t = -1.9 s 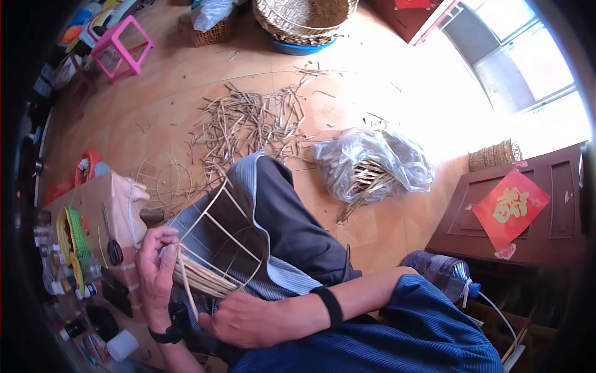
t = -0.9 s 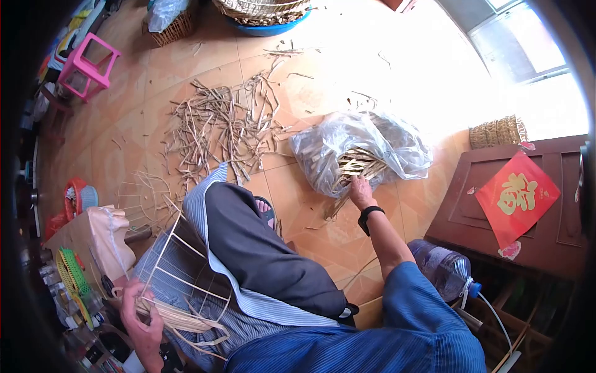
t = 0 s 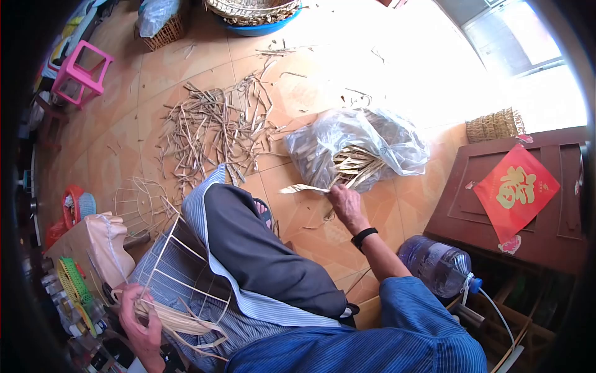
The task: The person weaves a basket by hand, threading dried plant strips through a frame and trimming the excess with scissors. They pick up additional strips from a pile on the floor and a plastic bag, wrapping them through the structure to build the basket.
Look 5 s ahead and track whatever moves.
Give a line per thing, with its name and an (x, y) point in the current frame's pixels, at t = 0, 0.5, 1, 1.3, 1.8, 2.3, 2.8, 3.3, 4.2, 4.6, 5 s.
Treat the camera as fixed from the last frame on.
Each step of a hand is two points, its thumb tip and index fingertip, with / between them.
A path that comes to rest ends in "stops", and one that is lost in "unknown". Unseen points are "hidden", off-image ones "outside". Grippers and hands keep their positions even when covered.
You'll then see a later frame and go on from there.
partly woven wire basket frame: (178, 284) (174, 299) (163, 305) (162, 306) (169, 299) (170, 295) (168, 297) (168, 296) (168, 297) (167, 299) (160, 303)
long dried plant strip: (324, 190) (272, 202) (230, 308) (260, 304) (292, 310) (312, 309) (303, 312) (306, 312) (304, 313) (301, 316) (288, 327)
left hand: (150, 311)/(143, 294) (145, 313)/(133, 291) (198, 336)/(192, 332) (228, 347)/(218, 351) (214, 333)/(199, 330) (215, 360)/(215, 359) (203, 329)/(180, 315) (204, 327)/(196, 327) (216, 323)/(211, 325) (218, 322)/(212, 324) (214, 330)/(210, 325)
right hand: (326, 195)/(333, 194) (274, 217)/(277, 213) (248, 309)/(235, 299) (239, 348)/(227, 340) (242, 325)/(249, 327) (217, 316)/(219, 324) (220, 320)/(219, 324) (220, 318)/(218, 322) (220, 322)/(233, 330) (218, 325)/(230, 334) (210, 344)/(228, 353)

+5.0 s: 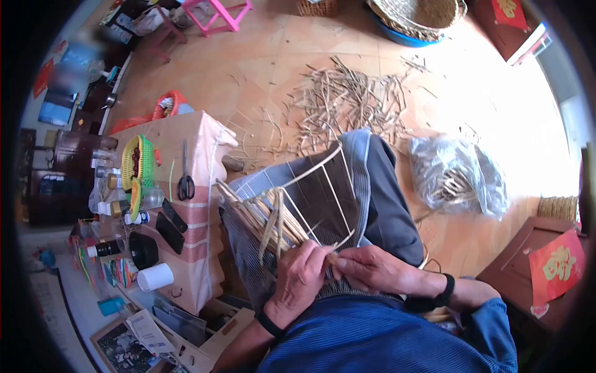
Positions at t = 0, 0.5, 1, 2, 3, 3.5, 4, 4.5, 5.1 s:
partly woven wire basket frame: (291, 205) (285, 207) (286, 225) (287, 220) (292, 223) (289, 224) (291, 222) (300, 220) (291, 220)
long dried plant strip: (421, 263) (377, 265) (350, 186) (238, 88) (255, 144) (235, 96) (263, 138) (294, 202) (288, 175)
left hand: (325, 258)/(331, 248) (323, 255)/(322, 249) (274, 192)/(275, 182) (279, 177)/(276, 184) (276, 187)/(274, 191) (275, 184)/(272, 192) (271, 181)/(272, 179) (290, 192)/(285, 187) (294, 205)/(285, 205)
right hand: (337, 261)/(339, 281) (324, 254)/(321, 244) (278, 198)/(287, 192) (280, 127)/(285, 122) (269, 167)/(276, 167) (257, 164)/(264, 154) (262, 173)/(267, 171) (291, 185)/(304, 173) (355, 314)/(356, 293)

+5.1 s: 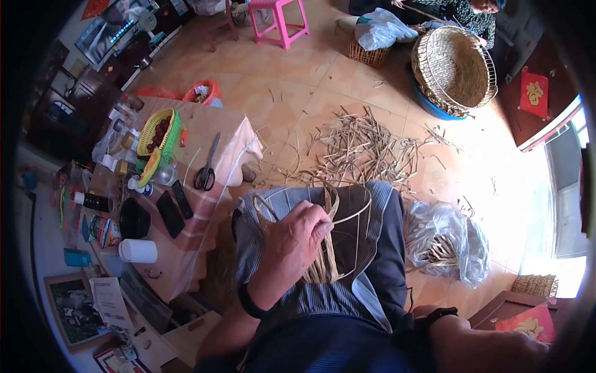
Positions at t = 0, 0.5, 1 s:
left hand: (329, 226)/(321, 224) (341, 236)/(336, 234) (338, 233)/(335, 231)
right hand: (388, 309)/(389, 294) (348, 282)/(348, 273) (333, 293)/(332, 284)

